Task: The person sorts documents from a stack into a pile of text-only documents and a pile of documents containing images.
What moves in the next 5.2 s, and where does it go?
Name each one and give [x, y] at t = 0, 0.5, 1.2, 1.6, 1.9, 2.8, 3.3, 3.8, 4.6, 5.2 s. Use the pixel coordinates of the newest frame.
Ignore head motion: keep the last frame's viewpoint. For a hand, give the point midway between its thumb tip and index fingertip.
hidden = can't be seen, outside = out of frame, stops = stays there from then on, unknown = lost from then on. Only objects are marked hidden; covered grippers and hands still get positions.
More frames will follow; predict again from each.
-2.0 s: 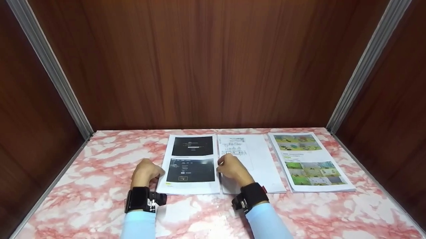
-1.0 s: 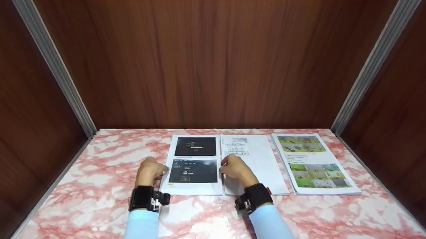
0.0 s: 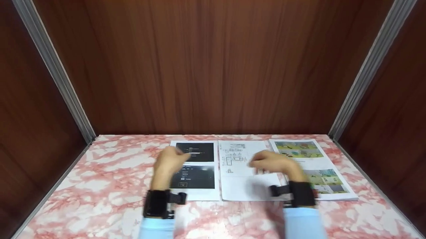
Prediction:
sheet with colorful green photo grids: [309, 165] [309, 165] [309, 165] [309, 165] [306, 165] [308, 164] [300, 170] [293, 170] [277, 159] [255, 149]
left hand: [190, 153] [263, 143] [301, 175] [302, 178] [302, 178] [299, 177] [282, 170] [272, 173] [254, 167] [232, 157]
right hand: [254, 163] [342, 145] [341, 166] [340, 174] unknown

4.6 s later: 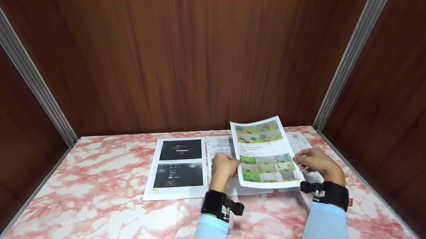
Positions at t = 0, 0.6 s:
sheet with colorful green photo grids: [264, 152] [241, 144]
left hand: [241, 161] [218, 153]
right hand: [296, 158] [276, 148]

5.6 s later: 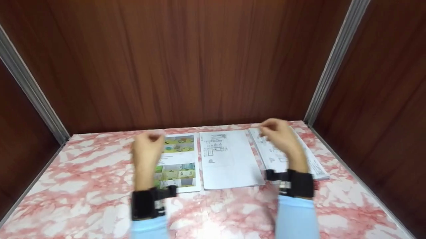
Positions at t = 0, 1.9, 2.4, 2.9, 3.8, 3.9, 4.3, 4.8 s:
technical drawing sheet with red stamp: [282, 154] [287, 152] [286, 153] [287, 153] [285, 153] [285, 153] [285, 145] [262, 138]
left hand: [167, 133] [279, 162] [280, 164] [280, 164] [275, 162] [275, 161] [264, 152] [247, 139]
right hand: [264, 125] [322, 158] [326, 157] [327, 155] [323, 157] [321, 158] [317, 151] [295, 142]

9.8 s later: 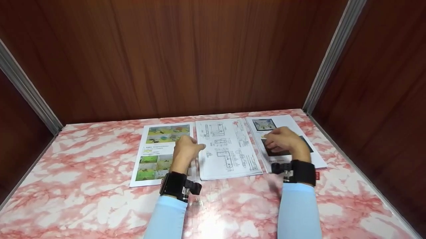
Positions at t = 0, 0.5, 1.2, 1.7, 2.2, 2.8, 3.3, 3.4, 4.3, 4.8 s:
sheet with two photos and yellow highlight: [286, 139] [286, 139] [286, 139] [286, 139] [286, 141] [286, 145] [285, 151] [285, 150] [261, 127] [227, 122]
left hand: [204, 142] [220, 116] [273, 148] [273, 150] [273, 151] [276, 152] [268, 156] [268, 155] [236, 137] [207, 129]
right hand: [268, 135] [327, 103] [321, 141] [317, 150] [317, 146] [321, 152] [311, 153] [310, 152] [291, 131] [260, 124]

